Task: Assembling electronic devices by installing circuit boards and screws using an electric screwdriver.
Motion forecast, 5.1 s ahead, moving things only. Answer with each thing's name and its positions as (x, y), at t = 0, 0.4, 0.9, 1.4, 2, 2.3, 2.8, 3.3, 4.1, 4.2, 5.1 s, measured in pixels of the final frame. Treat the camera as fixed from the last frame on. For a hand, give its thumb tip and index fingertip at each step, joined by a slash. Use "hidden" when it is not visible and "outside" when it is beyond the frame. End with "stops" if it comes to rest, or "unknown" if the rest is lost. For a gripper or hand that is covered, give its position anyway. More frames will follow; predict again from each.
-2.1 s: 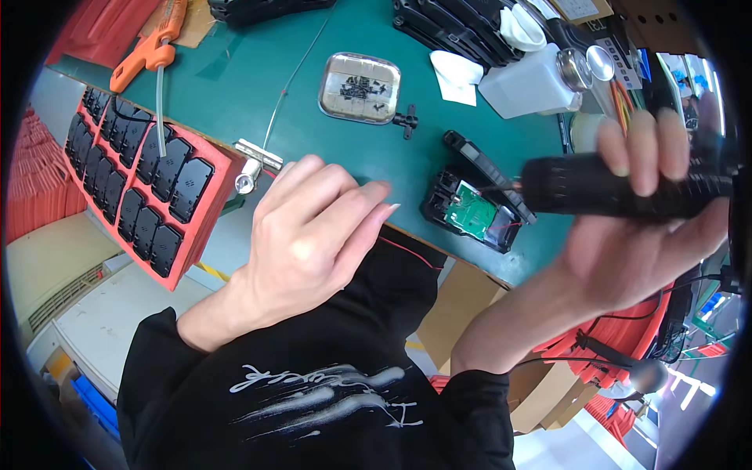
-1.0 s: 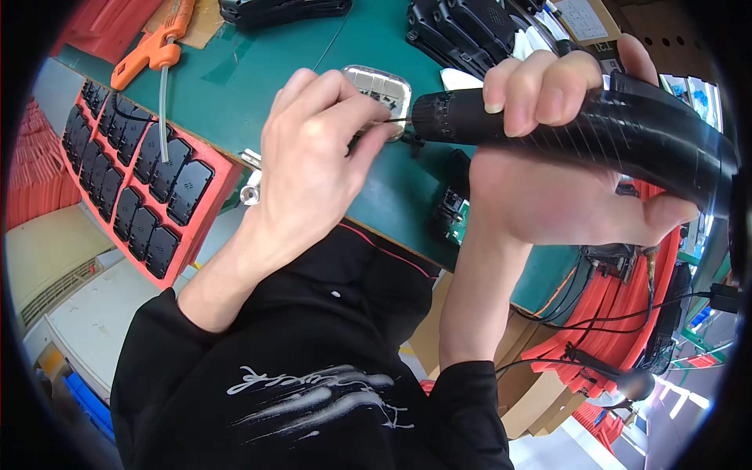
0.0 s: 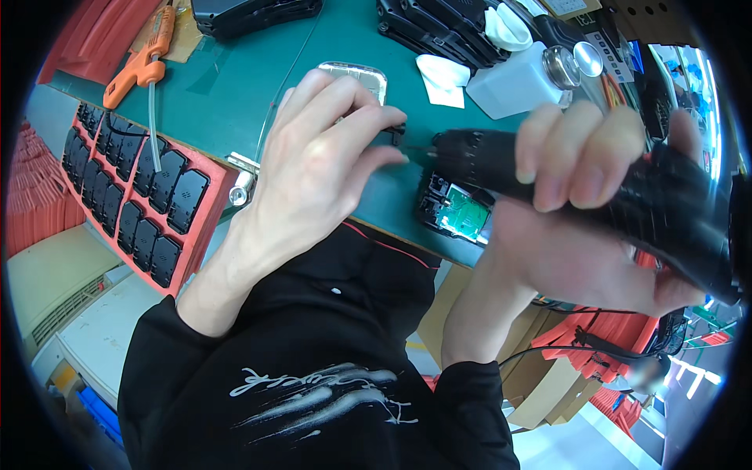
black electric screwdriver: (593, 188) (603, 252) (598, 269) (599, 270) (599, 271) (597, 252) (581, 230) (573, 219) (601, 195) (572, 138) (546, 108)
small black cross-shaped plastic part: (396, 130) (402, 137) (445, 201) (446, 202) (441, 201) (440, 200) hidden hidden hidden hidden hidden
left hand: (378, 143)/(386, 126) (390, 129)/(398, 117) (412, 199)/(428, 190) (421, 199)/(439, 190) (420, 198)/(436, 191) (420, 202)/(433, 193) (430, 215)/(437, 200) (427, 217)/(434, 197) (426, 218)/(436, 197) (423, 218)/(436, 196) (355, 120)/(351, 97)
right hand: (692, 306)/(698, 100) (675, 348)/(703, 205) (655, 375)/(707, 236) unknown

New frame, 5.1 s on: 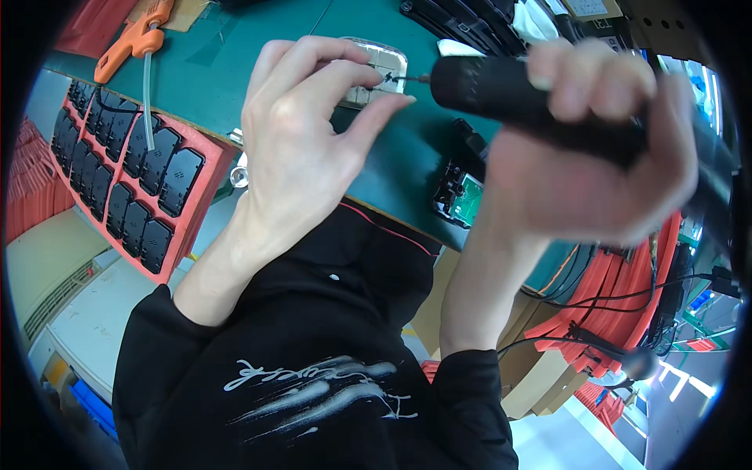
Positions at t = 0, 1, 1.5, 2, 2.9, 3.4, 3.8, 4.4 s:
black electric screwdriver: (587, 112) (609, 240) (599, 248) (598, 270) (589, 266) (587, 260) (626, 248) (586, 80)
left hand: (371, 100)/(371, 75) (422, 167)/(436, 152) (425, 177)/(439, 166) (426, 229)/(463, 182) (428, 220)/(462, 185) (428, 221)/(461, 184) (426, 227)/(459, 187) (363, 141)/(351, 123)
right hand: (685, 133)/(650, 88) (689, 306)/(699, 247) (676, 315)/(691, 257) (638, 335)/(670, 259) (615, 290)/(648, 234) (604, 276)/(636, 223) (692, 315)/(708, 273) outside

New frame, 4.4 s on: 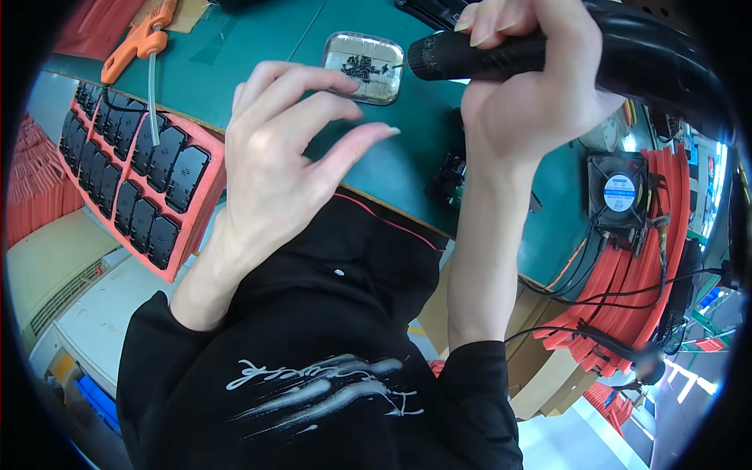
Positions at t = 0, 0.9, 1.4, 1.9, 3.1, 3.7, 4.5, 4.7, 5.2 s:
black electric screwdriver: (576, 56) (604, 148) (602, 224) (601, 238) (594, 245) (598, 244) (562, 51) (582, 115) (592, 216)
left hand: (361, 132)/(348, 114) (369, 95)/(379, 78) (405, 159)/(412, 145) (416, 172)/(427, 156) (430, 216)/(463, 170) (432, 214)/(459, 168) (378, 150)/(364, 127) (369, 124)/(368, 101) (381, 153)/(399, 135)
right hand: outside (688, 182)/(693, 111) (679, 311)/(707, 225) (673, 323)/(700, 246) (609, 252)/(638, 198) (618, 247)/(649, 172) outside (671, 120)/(638, 65) (686, 277)/(700, 200)

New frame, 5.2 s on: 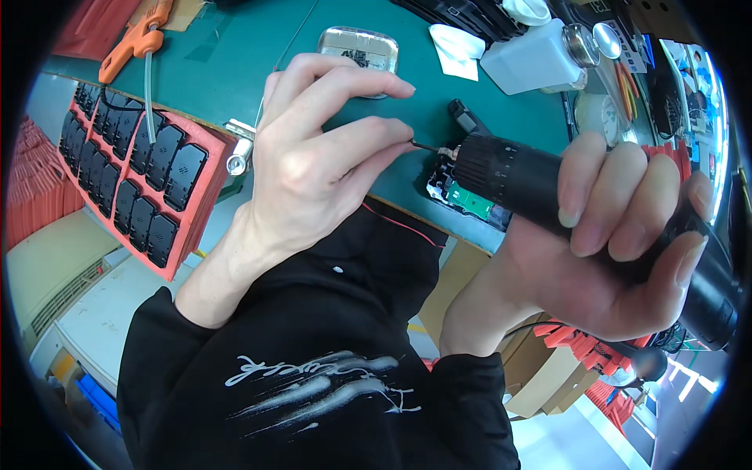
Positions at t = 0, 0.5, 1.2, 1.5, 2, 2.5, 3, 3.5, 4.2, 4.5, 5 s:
black electric screwdriver: (593, 209) (597, 215) (617, 264) (621, 269) (617, 259) (613, 248) (619, 251) (635, 242) (551, 29) (571, 60) (612, 159)
left hand: (378, 148)/(394, 129) (389, 153)/(398, 139) (423, 201)/(444, 152) (429, 208)/(449, 142) (440, 212)/(461, 147) (442, 215)/(459, 147) (443, 217)/(461, 148) (435, 222)/(450, 161) (351, 92)/(340, 76) (359, 79)/(359, 58) (375, 107)/(383, 88)
right hand: (690, 273)/(704, 191) (693, 287)/(711, 209) (670, 325)/(692, 260) (651, 287)/(673, 246) unknown

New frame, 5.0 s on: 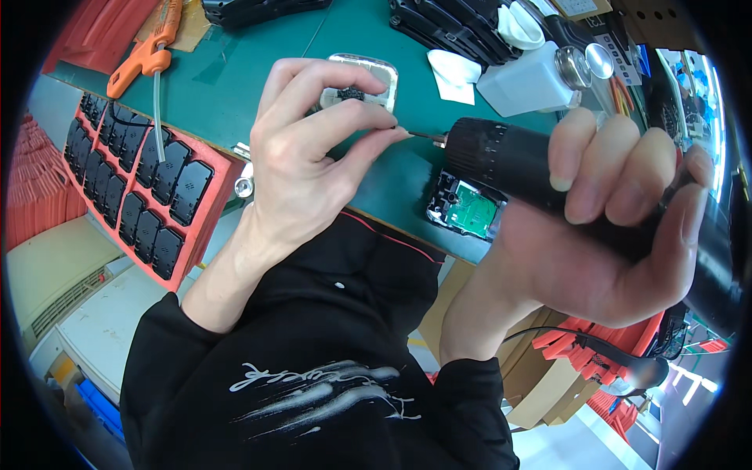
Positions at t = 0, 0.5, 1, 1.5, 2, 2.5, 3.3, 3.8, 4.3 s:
black electric screwdriver: (593, 188) (599, 223) (598, 296) (595, 289) (590, 285) (599, 289) (594, 283) stops
left hand: (378, 134)/(386, 118) (388, 155)/(399, 140) (426, 234)/(441, 172) (437, 235)/(447, 172) stops
right hand: (696, 223)/(699, 167) (683, 241)/(696, 181) (633, 331)/(661, 282) (610, 312)/(641, 272) (604, 295)/(631, 261) (617, 313)/(649, 257) (610, 303)/(640, 254) (610, 303)/(638, 258) (608, 304)/(637, 262)

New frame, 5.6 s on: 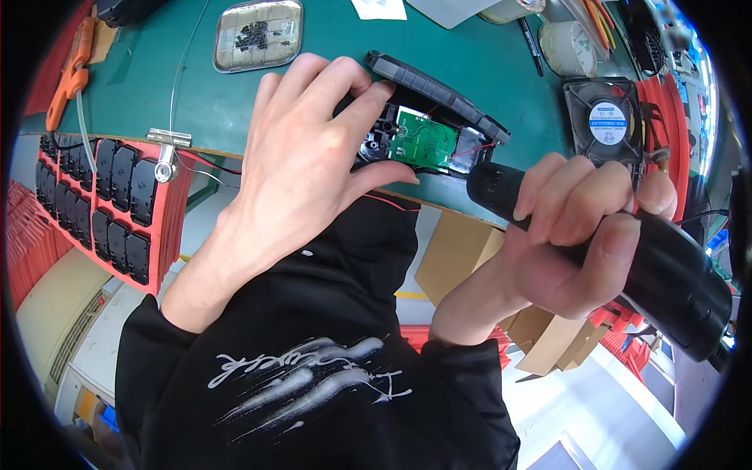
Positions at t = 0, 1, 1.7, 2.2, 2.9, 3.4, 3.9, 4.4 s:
black electric screwdriver: (597, 235) (649, 95) (605, 36) stops
black device housing with green circuit board: (425, 141) (425, 141) (428, 147) (409, 147) stops
black ribbed device cover: (438, 94) (438, 94) (446, 88) (447, 93) (447, 115) (455, 112) (432, 130) (434, 130)
left hand: (387, 172)/(384, 92) (392, 172)/(384, 89) (379, 168)/(380, 87) (392, 113)/(377, 64) (396, 118)/(397, 80) (393, 122)/(395, 79) (401, 127)/(403, 81) (409, 132)/(405, 80)
right hand: (631, 244)/(658, 149) (656, 52)/(653, 53) (478, 134)/(494, 123) (486, 174)/(486, 157) (471, 202)/(480, 150) (481, 207)/(482, 145) (452, 213)/(459, 157) (455, 215)/(458, 161)

